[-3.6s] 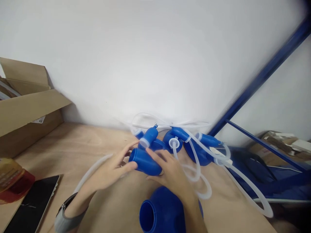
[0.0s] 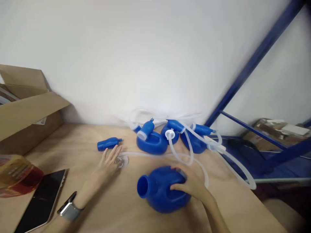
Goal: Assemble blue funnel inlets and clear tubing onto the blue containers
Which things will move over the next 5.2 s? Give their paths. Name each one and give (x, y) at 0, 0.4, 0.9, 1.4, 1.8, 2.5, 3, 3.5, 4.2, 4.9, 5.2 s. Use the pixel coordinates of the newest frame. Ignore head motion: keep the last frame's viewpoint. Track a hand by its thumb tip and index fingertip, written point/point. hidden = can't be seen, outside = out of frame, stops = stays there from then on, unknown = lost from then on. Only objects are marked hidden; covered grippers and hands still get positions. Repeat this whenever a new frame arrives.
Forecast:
blue funnel inlet with handle: (109, 144) (109, 144) (109, 144) (109, 144) (109, 144) (109, 144) (109, 144) (109, 144) (111, 142) (159, 152) (139, 160)
large blue container: (166, 189) (161, 184) (159, 182) (161, 182) (164, 182) (162, 183) (165, 184) (166, 182) stops
white plastic ring: (120, 162) (126, 161) (128, 167) (138, 171) (141, 171) (140, 167) (143, 168) (144, 167) (142, 164) hidden hidden
white plastic ring: hidden hidden (100, 171) (100, 171) (100, 171) (100, 171) (96, 154) (92, 141) (109, 144) (145, 151) (121, 153)
left hand: (118, 168)/(122, 161) (125, 162)/(130, 153) (127, 163)/(129, 149) (141, 176)/(140, 159) (145, 176)/(152, 160) (131, 169)/(138, 157) (101, 173)/(111, 167) (97, 141)/(100, 140) (114, 148)/(110, 138) (160, 155)/(165, 137) (132, 154)/(133, 142)
right hand: (169, 188)/(169, 170) (162, 181)/(167, 167) (161, 180)/(166, 166) (162, 180)/(167, 169) (161, 182)/(166, 172) (165, 178)/(168, 170) (160, 164)/(158, 158) (140, 175)/(139, 156) (142, 157)/(146, 135) (157, 160)/(161, 148) (151, 164)/(149, 145)

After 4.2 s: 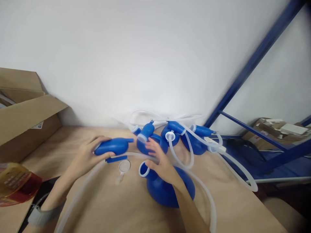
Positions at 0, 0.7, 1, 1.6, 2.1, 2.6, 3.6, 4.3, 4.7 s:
blue funnel inlet with handle: (113, 147) (161, 160) (141, 165) (125, 172) stops
white plastic ring: (109, 148) (148, 158) (124, 158) (120, 167) (117, 173) stops
translucent lid with tether: (124, 166) (124, 166) (125, 166) (125, 164) (132, 166) (144, 166) (146, 171) (149, 167) (149, 168)
left hand: (115, 152)/(111, 141) (163, 160)/(168, 142) (134, 159)/(134, 146) (129, 169)/(126, 159) (133, 158)/(132, 160) (140, 174)/(147, 162) (152, 178)/(158, 166) (156, 166)/(157, 168) (158, 168)/(158, 168)
right hand: (144, 161)/(148, 138) (160, 166)/(164, 154) (153, 169)/(151, 149) (163, 179)/(160, 164) (163, 179)/(161, 163) (162, 179)/(161, 164) (164, 172)/(161, 166) (157, 172)/(153, 163) (157, 173)/(152, 164)

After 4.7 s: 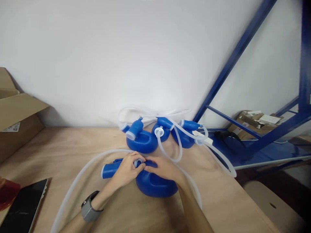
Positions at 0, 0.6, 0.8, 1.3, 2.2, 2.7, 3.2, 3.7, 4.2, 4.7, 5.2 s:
blue funnel inlet with handle: (111, 170) (111, 170) (111, 170) (120, 171) (110, 165) (115, 151) (124, 155) (134, 158) (143, 160) (123, 147) (124, 151)
long clear tube with end cap: (116, 151) (116, 151) (116, 151) (190, 179) (157, 164) (155, 153) (161, 151) (173, 160) (193, 159) (178, 138) (188, 145)
white plastic ring: (103, 172) (103, 172) (103, 172) (98, 168) (85, 159) (92, 153) (102, 162) (112, 166) (121, 170) (103, 154) (105, 158)
translucent lid with tether: (138, 164) (137, 162) (137, 162) (131, 158) (131, 158) (131, 158) (131, 158) (131, 158) (131, 158) (131, 158) hidden
left hand: (145, 163)/(146, 163) (144, 161)/(144, 164) (142, 159)/(143, 160) (119, 174)/(122, 157) (101, 157)/(99, 144) (107, 148)/(103, 139) (126, 163)/(118, 146) unknown
right hand: (144, 168)/(140, 160) (143, 168)/(142, 167) (142, 168)/(140, 163) (150, 227)/(144, 214) (164, 164)/(158, 170) (160, 146)/(168, 164) (165, 144)/(171, 160) (171, 144)/(180, 163) (164, 143)/(170, 161) (171, 149)/(169, 143) (165, 138)/(161, 134)

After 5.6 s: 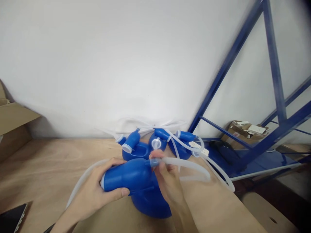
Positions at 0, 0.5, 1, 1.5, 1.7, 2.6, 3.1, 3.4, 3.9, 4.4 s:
blue funnel inlet with handle: (128, 176) (126, 171) (127, 171) (125, 172) (126, 172) (125, 171) (125, 171) (124, 169) (124, 171) (126, 170)
left hand: (127, 182)/(125, 163) (128, 178)/(124, 161) (128, 179)/(125, 161) (128, 181)/(124, 160) (129, 182)/(124, 159) (128, 181)/(122, 158) (129, 182)/(123, 160) (126, 178)/(122, 156) stops
right hand: (161, 159)/(151, 153) (159, 155)/(160, 148) (160, 155)/(161, 151) (158, 157)/(161, 146) (161, 157)/(162, 152) (158, 156)/(160, 149) (158, 157)/(162, 150) (154, 159)/(158, 147) (155, 159)/(150, 158) (152, 160)/(151, 161)

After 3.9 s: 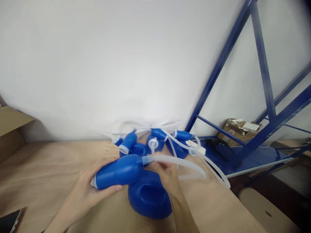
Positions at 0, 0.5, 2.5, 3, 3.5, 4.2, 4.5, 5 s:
blue funnel inlet with handle: (120, 172) (122, 170) (122, 180) (141, 194) (144, 218) (135, 168) (145, 157) (140, 162)
long clear tube with end cap: (188, 164) (186, 160) (181, 195) (195, 214) (210, 219) (141, 195) (149, 199) (144, 197)
white plastic ring: (94, 181) (97, 186) (96, 180) (119, 189) (121, 179) (124, 168) (136, 153) (132, 159)
translucent lid with tether: hidden hidden hidden hidden (123, 173) (129, 168) (131, 167) (132, 170)
left hand: (122, 182)/(117, 159) (122, 180)/(117, 158) (116, 193)/(118, 163) (123, 205)/(134, 174) (129, 191)/(130, 172) (130, 176)/(127, 150) (136, 178)/(138, 168) (136, 171)/(137, 178)

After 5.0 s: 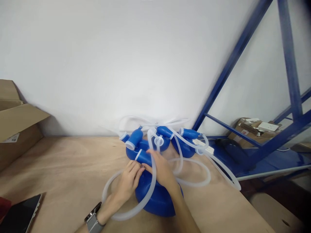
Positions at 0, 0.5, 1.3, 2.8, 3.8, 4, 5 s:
blue funnel inlet with handle: (146, 159) (142, 163) (137, 182) (138, 181) (144, 182) (144, 184) (151, 191)
long clear tube with end cap: (150, 193) (147, 199) (148, 202) (149, 195) (160, 198) (163, 199) (175, 200)
white plastic ring: (138, 155) (133, 160) hidden (125, 182) hidden hidden (134, 193)
translucent lid with tether: (138, 166) (123, 149) (130, 163) (130, 161) (131, 172) (131, 174) (138, 188)
left hand: (142, 167)/(143, 174) (121, 144)/(126, 148) (127, 163)/(128, 144) (135, 161)/(139, 162) (140, 163)/(135, 174) (140, 166)/(136, 177) (144, 181)/(151, 177)
right hand: (145, 162)/(144, 152) (139, 170)/(141, 158) (133, 183)/(133, 176) (129, 192)/(137, 170) (146, 169)/(151, 170) (147, 171)/(150, 171) (158, 182)/(157, 180)

